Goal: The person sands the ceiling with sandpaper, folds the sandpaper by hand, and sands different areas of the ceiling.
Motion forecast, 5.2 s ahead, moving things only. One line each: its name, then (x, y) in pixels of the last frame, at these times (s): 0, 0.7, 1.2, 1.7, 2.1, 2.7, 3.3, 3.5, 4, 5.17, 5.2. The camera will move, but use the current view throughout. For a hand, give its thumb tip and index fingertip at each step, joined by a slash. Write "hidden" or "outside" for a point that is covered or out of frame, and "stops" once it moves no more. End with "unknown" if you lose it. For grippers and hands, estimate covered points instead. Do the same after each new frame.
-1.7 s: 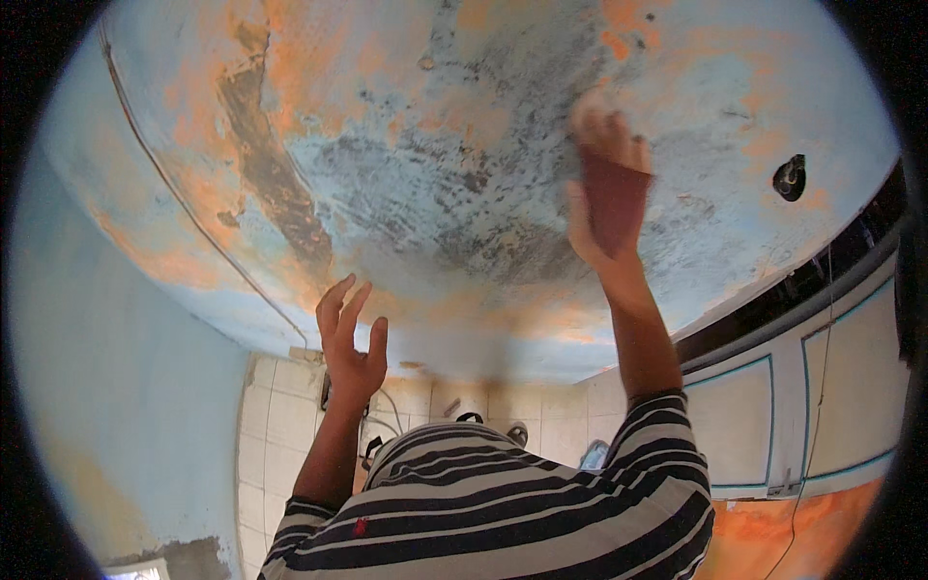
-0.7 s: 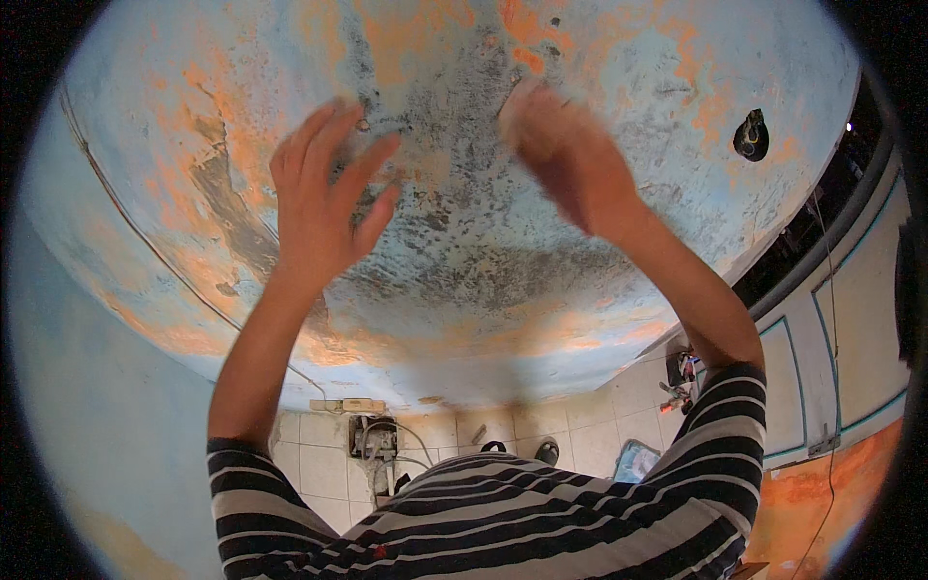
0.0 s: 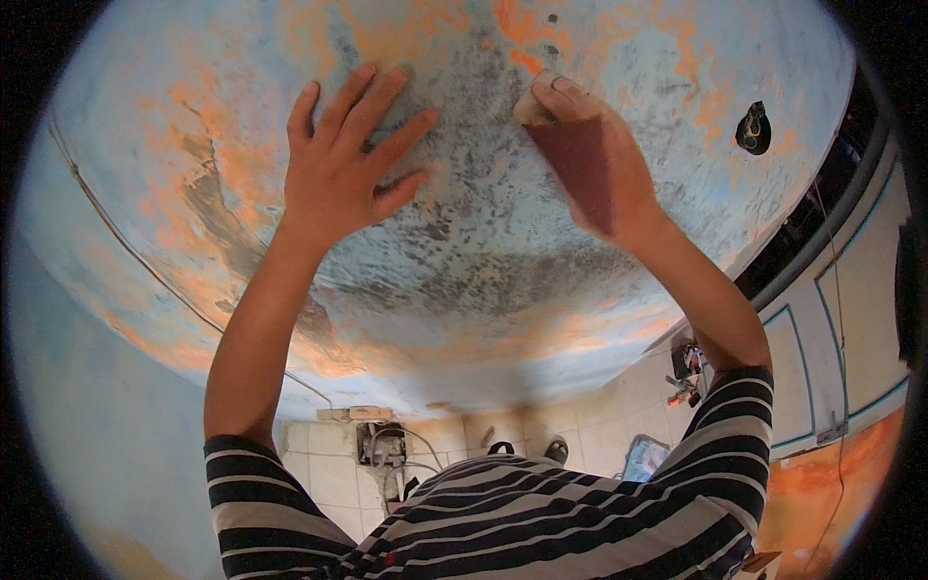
maroon sandpaper sheet: (576, 157) (582, 144) (578, 143) (584, 144) (555, 179) (587, 143) (552, 188) (623, 169) (609, 256) (731, 228) (739, 223)
left hand: (422, 167)/(430, 115) (419, 165)/(428, 116) (419, 166)/(427, 118) (418, 170)/(423, 117) (416, 166)/(421, 119) (418, 168)/(418, 120) (412, 166)/(409, 125) (411, 166)/(411, 127) (446, 247)/(428, 203) (619, 278)/(597, 248) (619, 278)/(596, 248)
right hand: (528, 193)/(513, 161) (550, 163)/(541, 124) (562, 174)/(527, 135) (565, 171)/(525, 130) (550, 179)/(521, 135) (556, 169)/(519, 122) (545, 201)/(529, 161) (562, 173)/(559, 127) (595, 256)/(591, 221) (703, 215)/(706, 183) (707, 211)/(712, 180)

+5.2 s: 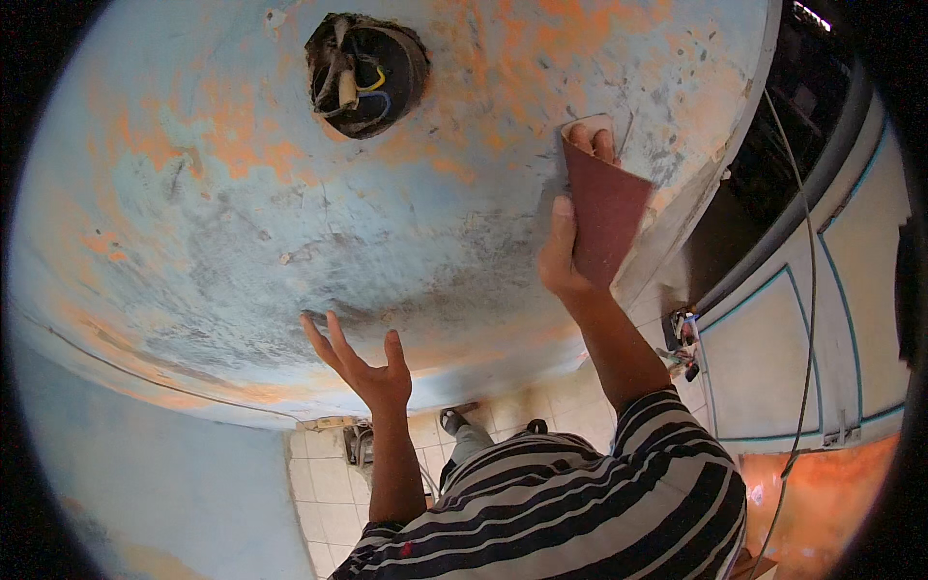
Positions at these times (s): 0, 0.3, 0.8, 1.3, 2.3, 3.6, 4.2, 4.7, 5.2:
maroon sandpaper sheet: (603, 206) (594, 211) (622, 201) (457, 280) (199, 281) (232, 314) (234, 335) (226, 325) (222, 323)
left hand: (392, 328)/(332, 310) (402, 322)/(342, 303) (406, 317)/(343, 300) (393, 340)/(334, 320) (214, 361)/(178, 352) (228, 354)/(195, 343) (225, 354)/(190, 344) (228, 354)/(194, 342) (228, 354)/(200, 341)
right hand: (534, 201)/(521, 151) (508, 211)/(487, 168) (525, 203)/(523, 144) (439, 299)/(393, 272) (200, 257)/(163, 252) (235, 286)/(206, 271) (232, 285)/(206, 271) (227, 292)/(199, 274) (219, 290)/(195, 271)

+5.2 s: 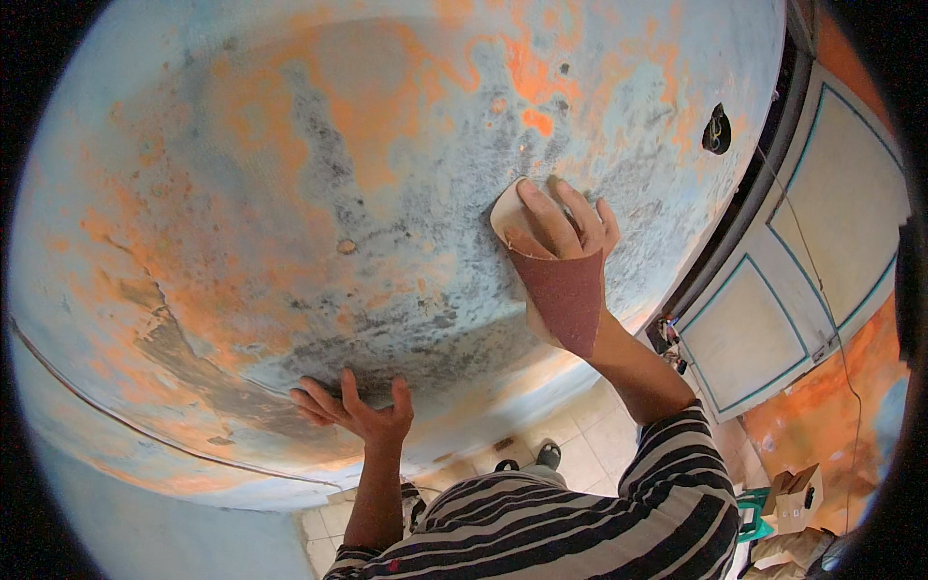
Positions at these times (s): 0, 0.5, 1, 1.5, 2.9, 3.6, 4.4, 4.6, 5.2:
maroon sandpaper sheet: (557, 278) (558, 270) (560, 265) (564, 261) (594, 243) (588, 240) (539, 236) (576, 230) (557, 220)
left hand: (395, 380)/(343, 368) (395, 379)/(341, 369) (396, 380)/(342, 370) (395, 380)/(340, 372) (396, 382)/(349, 372) (398, 391)/(345, 381) (427, 394)/(371, 385) (441, 399)/(387, 393) (471, 400)/(419, 406)
right hand: (523, 248)/(510, 217) (537, 258)/(527, 198) (537, 257)/(525, 201) (530, 250)/(515, 209) (558, 224)/(554, 217) (550, 222)/(541, 197) (548, 241)/(517, 203) (560, 236)/(533, 201) (556, 232)/(538, 199)

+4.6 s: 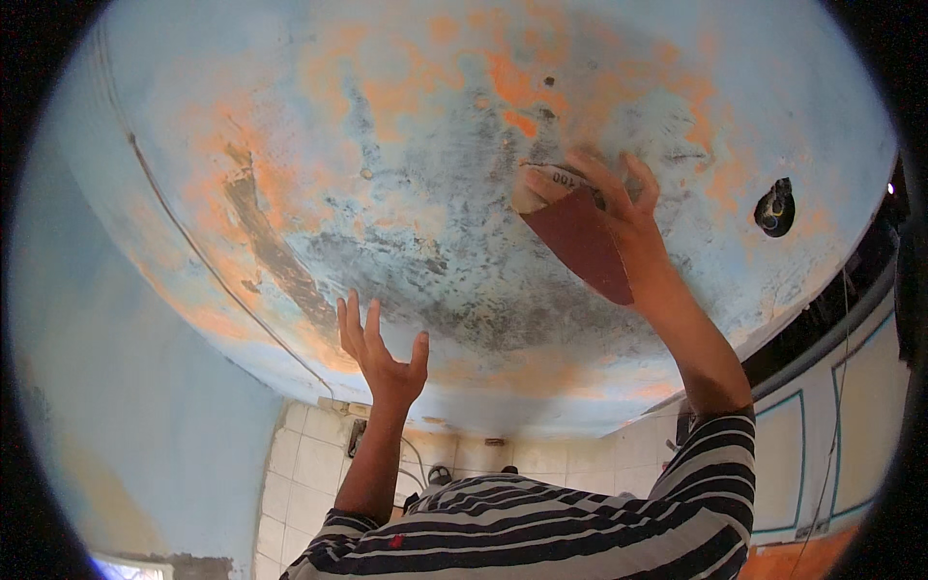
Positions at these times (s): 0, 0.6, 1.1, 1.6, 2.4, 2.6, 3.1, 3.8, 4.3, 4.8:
maroon sandpaper sheet: (573, 235) (553, 216) (569, 221) (562, 226) (572, 233) (558, 226) (561, 245) (553, 249) (565, 223) (553, 247)
left hand: (420, 332)/(376, 298) (441, 345)/(390, 318) (438, 325)/(390, 297) (397, 280)/(339, 256) (408, 299)/(378, 270) (406, 305)/(382, 277) (406, 316)/(384, 288) (404, 317)/(385, 293) (405, 317)/(388, 295) (402, 321)/(390, 303)
right hand: (561, 237)/(536, 193) (552, 229)/(534, 190) (564, 231)/(540, 184) (555, 230)/(527, 197) (532, 232)/(537, 184) (525, 228)/(534, 181) (535, 238)/(543, 193) (536, 231)/(556, 187) (533, 226)/(549, 188) (513, 220)/(553, 176)

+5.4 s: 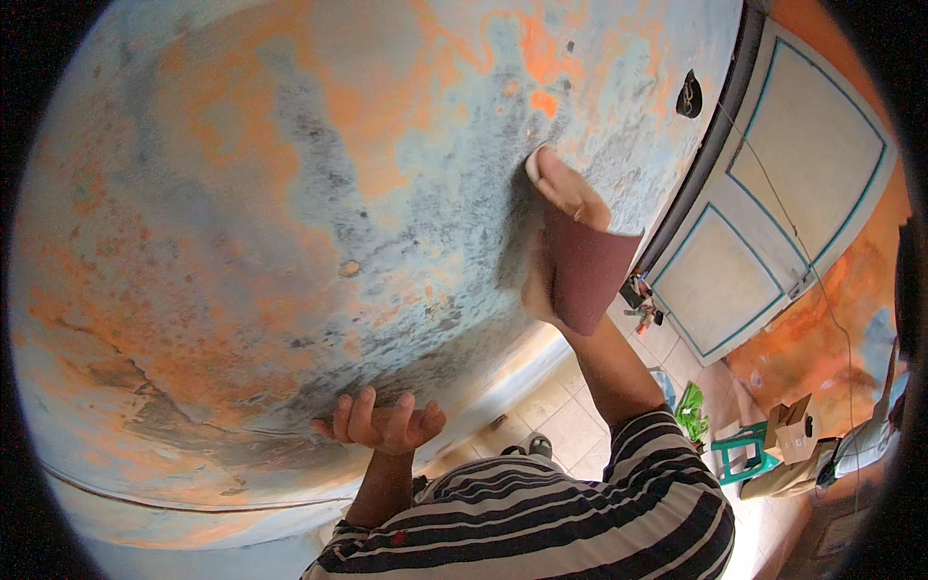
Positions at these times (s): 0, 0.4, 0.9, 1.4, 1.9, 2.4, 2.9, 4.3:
maroon sandpaper sheet: (584, 261) (583, 257) (589, 252) (591, 236) (586, 241) (584, 233) (580, 237) (597, 237)
left hand: (436, 408)/(411, 398) (435, 408)/(412, 397) (434, 408)/(411, 398) (437, 409)/(414, 400) (436, 407)/(412, 398) (435, 404)/(411, 395) (431, 401)/(404, 392) (424, 392)/(397, 383)
right hand: (546, 223)/(545, 161) (549, 239)/(542, 161) (554, 240)/(540, 174) (555, 247)/(543, 174) (557, 224)/(549, 157) (566, 219)/(545, 167) (564, 225)/(536, 174) (550, 239)/(532, 177)

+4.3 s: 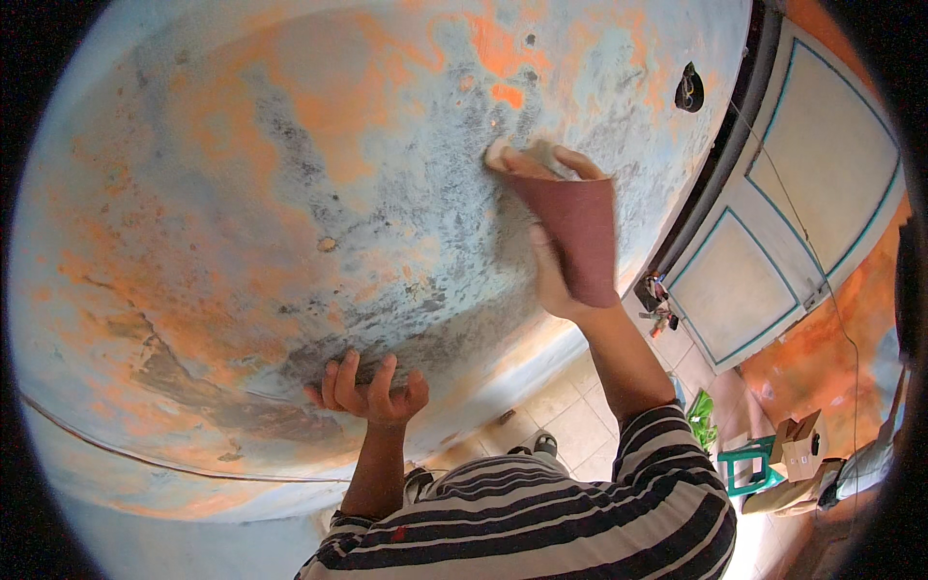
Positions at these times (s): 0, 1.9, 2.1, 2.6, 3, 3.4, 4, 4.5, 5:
maroon sandpaper sheet: (574, 223) (633, 277) (630, 283) (614, 297) (623, 247) (661, 189) (575, 163) (567, 160) (563, 159)
left hand: (413, 371)/(387, 360) (647, 302)/(657, 279) (622, 297)/(609, 279) (600, 318)/(595, 303) (526, 346)/(513, 333) (417, 383)/(397, 376) (374, 351)/(329, 343) (379, 356)/(340, 348) (381, 359)/(350, 350)
right hand: (528, 224)/(511, 165) (634, 305)/(630, 288) (635, 299)/(622, 289) (620, 300)/(600, 287) (635, 252)/(619, 234) (637, 209)/(638, 171) (538, 191)/(508, 156) (540, 199)/(500, 169) (534, 203)/(501, 167)

